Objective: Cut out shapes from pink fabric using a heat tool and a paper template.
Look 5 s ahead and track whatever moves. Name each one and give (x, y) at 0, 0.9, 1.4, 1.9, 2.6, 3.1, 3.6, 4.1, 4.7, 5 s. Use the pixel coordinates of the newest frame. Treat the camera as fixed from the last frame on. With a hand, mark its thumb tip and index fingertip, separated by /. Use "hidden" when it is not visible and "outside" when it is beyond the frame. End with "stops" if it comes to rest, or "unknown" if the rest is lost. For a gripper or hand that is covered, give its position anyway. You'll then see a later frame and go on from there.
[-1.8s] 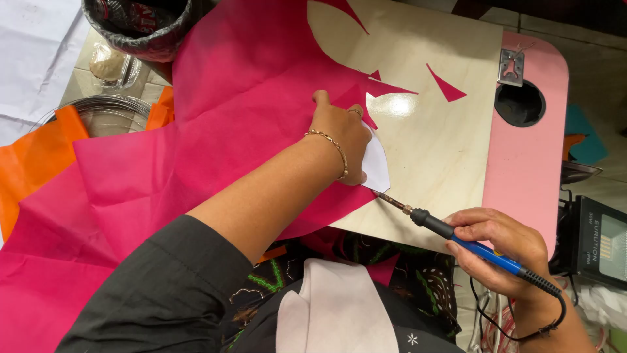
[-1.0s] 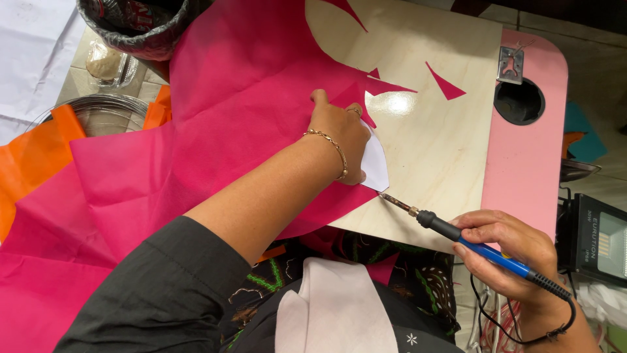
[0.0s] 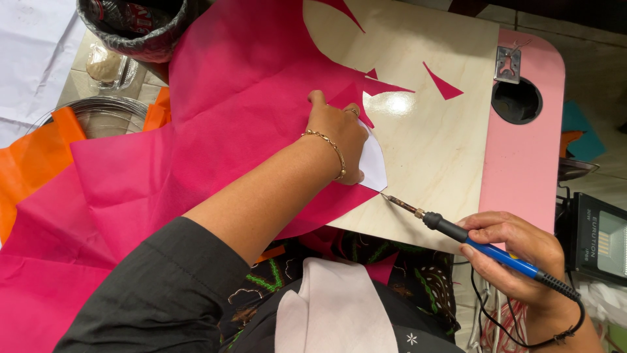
blue and black soldering iron: (472, 242) (437, 129) (413, 123) (410, 125) (409, 124) (427, 126) (510, 35) (362, 28) (324, 38) (324, 38)
white paper petal template: (372, 162) (362, 152) (350, 147) (349, 145) (349, 145) (353, 146) (348, 146) stops
left hand: (360, 173)/(352, 137) (361, 177)/(348, 136) (351, 202)/(336, 164) (308, 221)/(327, 195) (325, 224)/(319, 189) (382, 191)/(361, 145) (389, 205)/(367, 146) stops
right hand: (463, 250)/(470, 241) (384, 156)/(420, 141) (363, 163)/(396, 138) (365, 164)/(395, 141) (365, 163)/(395, 140) (394, 153)/(413, 140) (525, 20)/(502, 32) (356, 28)/(365, 30) (312, 43)/(325, 45) (313, 43)/(324, 48)

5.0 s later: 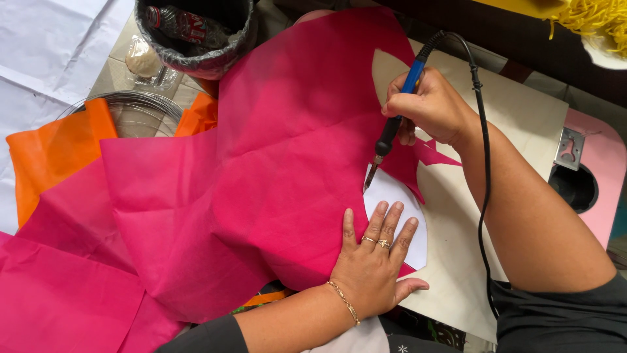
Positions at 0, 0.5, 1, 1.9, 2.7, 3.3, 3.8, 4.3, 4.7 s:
blue and black soldering iron: (400, 108) (397, 106) (396, 104) (396, 99) (395, 94) (396, 89) (398, 88) (400, 86) (401, 83)
left hand: (429, 286)/(416, 219) (430, 286)/(416, 219) (429, 287)/(415, 219) (437, 275)/(405, 209) (420, 234)/(405, 219) (424, 232)/(403, 211) (427, 224)/(404, 210) (401, 212)/(404, 211) (407, 214)/(404, 210)
right hand: (386, 109)/(397, 118) (384, 108)/(398, 115) (383, 106)/(397, 113) (385, 101)/(397, 106) (383, 96)/(395, 102) (388, 92)/(400, 99) (390, 89)/(401, 98) (390, 86)/(402, 93) (391, 84)/(408, 90)

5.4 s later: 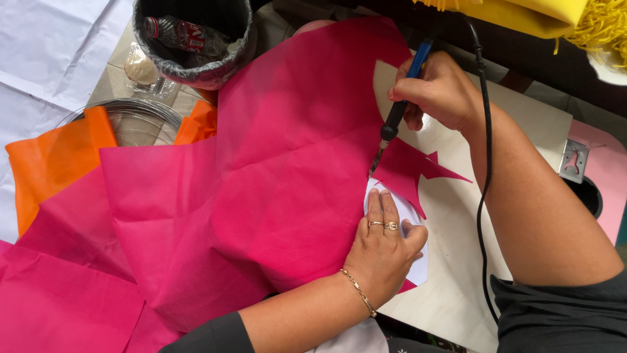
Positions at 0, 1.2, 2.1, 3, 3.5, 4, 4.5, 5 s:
blue and black soldering iron: (405, 94) (406, 92) (408, 89) (523, 217) (599, 215) (573, 196) (579, 190) (575, 201)
white paper petal template: (403, 221) (402, 220) (403, 220) (399, 226) (399, 230) (399, 230) (399, 230) (390, 216)
left hand: (421, 247)/(406, 225) (420, 248)/(406, 225) (420, 248)/(406, 225) (415, 278)/(404, 230) (368, 275)/(357, 231) (355, 261)/(342, 219) (357, 233)/(353, 191) (351, 232)/(351, 191)
right hand: (392, 92)/(408, 101) (395, 91)/(414, 99) (397, 89)/(415, 96) (531, 235)/(546, 229) outside/(611, 231) (604, 211)/(583, 206) (584, 227)/(579, 206) (374, 256)/(369, 230)

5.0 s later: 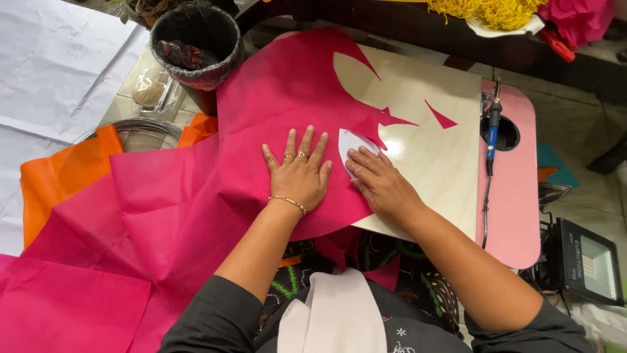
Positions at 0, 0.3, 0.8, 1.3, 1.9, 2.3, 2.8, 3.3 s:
white paper petal template: (359, 155) (358, 154) (358, 154) (352, 156) (361, 160) (398, 197) (400, 209) (402, 224)
pink fabric petal: hidden hidden hidden hidden hidden hidden (453, 184) (439, 203)
left hand: (329, 164)/(325, 136) (325, 162)/(325, 136) (324, 160)/(322, 135) (330, 132)/(339, 112) (326, 128)/(334, 109) (337, 137)/(334, 114) (409, 211)/(392, 161) (420, 215)/(410, 223)
right hand: (350, 180)/(343, 162) (352, 179)/(344, 163) (353, 180)/(345, 163) (344, 168)/(341, 150) (352, 176)/(349, 159) (405, 239)/(397, 211) (487, 209)/(507, 187) (464, 208)/(478, 187)

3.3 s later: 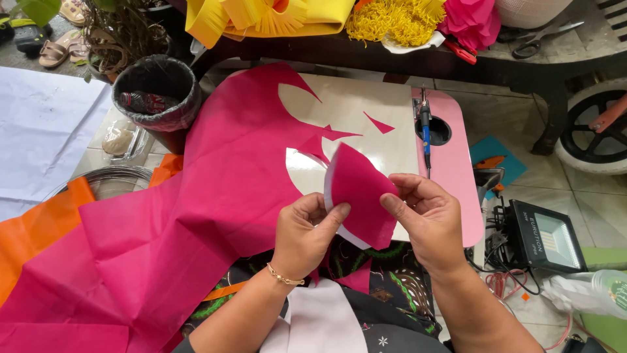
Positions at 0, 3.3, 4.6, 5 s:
white paper petal template: (343, 221) (292, 196) stops
left hand: (349, 207)/(341, 215) (279, 185)/(275, 179) (278, 185)/(277, 175) (277, 187)/(275, 182)

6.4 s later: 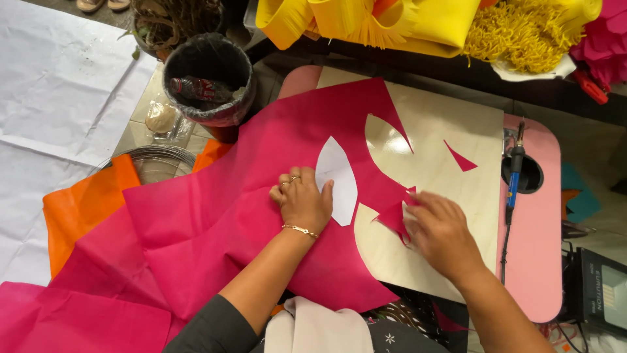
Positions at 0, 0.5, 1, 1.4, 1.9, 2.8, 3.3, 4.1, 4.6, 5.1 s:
white paper petal template: (337, 181) (348, 164) (347, 157) (348, 158) (353, 161) (354, 164) (354, 166) (356, 167) stops
large pink fabric sheet: (253, 201) (251, 192) (249, 189) (247, 188) (250, 186) (253, 185) stops
left hand: (329, 187)/(313, 182) (350, 171)/(337, 143) (354, 175)/(344, 145) (359, 179)/(345, 145) (369, 187)/(348, 150) (367, 188)/(349, 154) (360, 186)/(349, 158) (367, 190)/(350, 159) (374, 194)/(352, 160) (375, 195)/(352, 164)
right hand: (403, 222)/(404, 213) (387, 211)/(385, 198) (395, 222)/(399, 213) (396, 222)/(399, 213) (397, 224)/(400, 215) (389, 226)/(388, 201) (390, 225)/(389, 202) (389, 225)/(389, 203) (392, 225)/(401, 207) (390, 226)/(396, 199)

